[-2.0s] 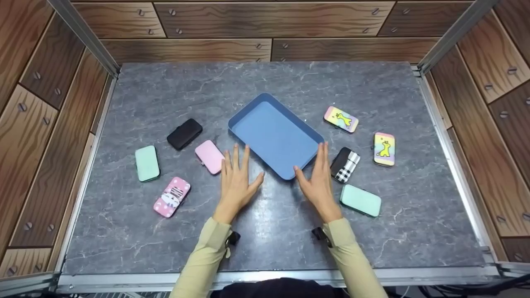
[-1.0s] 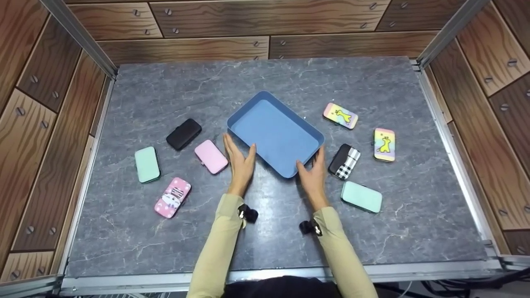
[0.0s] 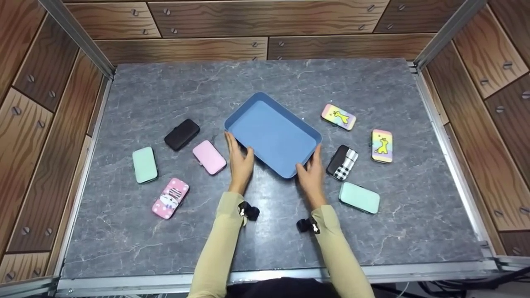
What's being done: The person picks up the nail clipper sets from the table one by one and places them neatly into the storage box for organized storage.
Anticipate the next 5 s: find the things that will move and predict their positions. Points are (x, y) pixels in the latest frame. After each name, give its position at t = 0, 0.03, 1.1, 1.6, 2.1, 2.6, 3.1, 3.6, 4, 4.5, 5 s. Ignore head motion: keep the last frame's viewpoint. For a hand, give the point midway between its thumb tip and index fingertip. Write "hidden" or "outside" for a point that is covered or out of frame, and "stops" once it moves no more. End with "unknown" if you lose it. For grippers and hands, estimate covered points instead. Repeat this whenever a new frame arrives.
blue storage tray: (272, 135) (273, 135) (272, 141) (275, 149) stops
left hand: (247, 144) (247, 144) (249, 157) (257, 172) (259, 177) (259, 177) (250, 177) (249, 180) stops
right hand: (317, 158) (317, 157) (324, 153) stops

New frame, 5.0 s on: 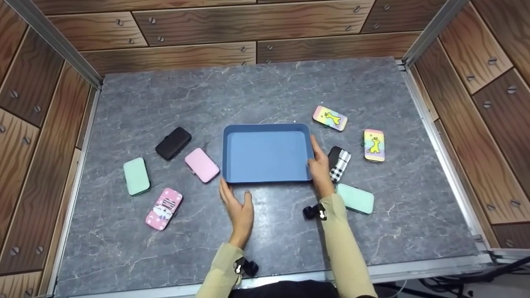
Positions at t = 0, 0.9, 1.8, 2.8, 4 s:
left hand: (242, 187) (245, 190) (233, 188) (209, 170) (208, 170)

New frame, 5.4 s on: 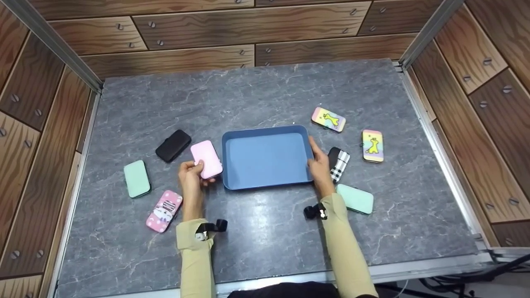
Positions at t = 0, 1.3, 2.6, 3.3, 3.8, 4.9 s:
plain pink nail clipper case: (206, 159) (234, 155) (252, 155) (260, 158) (264, 159) (282, 154)
left hand: (210, 166) (236, 162) (253, 162) (262, 165) (266, 164) (283, 159)

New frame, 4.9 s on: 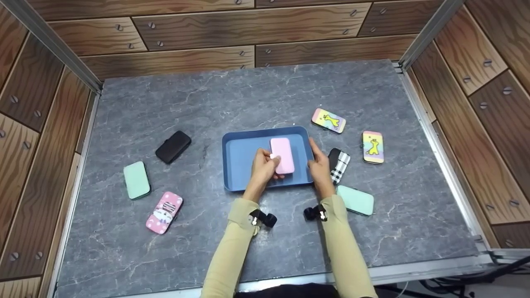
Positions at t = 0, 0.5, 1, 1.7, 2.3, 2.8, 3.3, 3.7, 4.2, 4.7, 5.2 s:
plain pink nail clipper case: (282, 156) (291, 155) (296, 156) stops
left hand: (284, 160) (293, 160) (298, 159) (299, 159) (295, 156) (297, 155) (296, 159) (289, 156) (276, 152) (265, 151) (254, 152)

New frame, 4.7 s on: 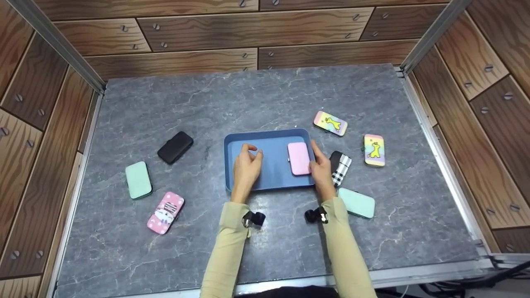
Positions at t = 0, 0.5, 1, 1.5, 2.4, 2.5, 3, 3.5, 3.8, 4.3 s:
left hand: (267, 153) (256, 153) (245, 156) (229, 166) (195, 189) (191, 191) (178, 203) (173, 212) stops

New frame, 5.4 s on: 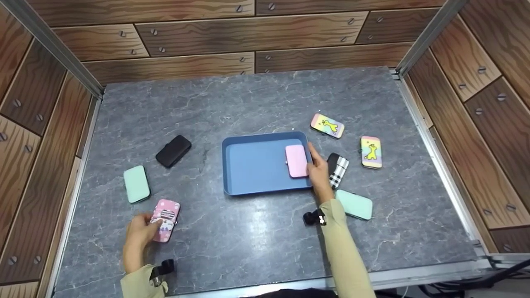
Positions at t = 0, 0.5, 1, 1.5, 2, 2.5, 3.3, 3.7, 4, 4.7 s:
pink polka-dot cartoon nail clipper case: (164, 220) (163, 219) (161, 212) (167, 202) (173, 196) (183, 189) (201, 178) (206, 173) (212, 169) (226, 160)
left hand: (168, 222) (167, 222) (165, 217) (172, 207) (177, 201) (187, 194) (205, 185) (211, 180) (216, 176) (230, 167)

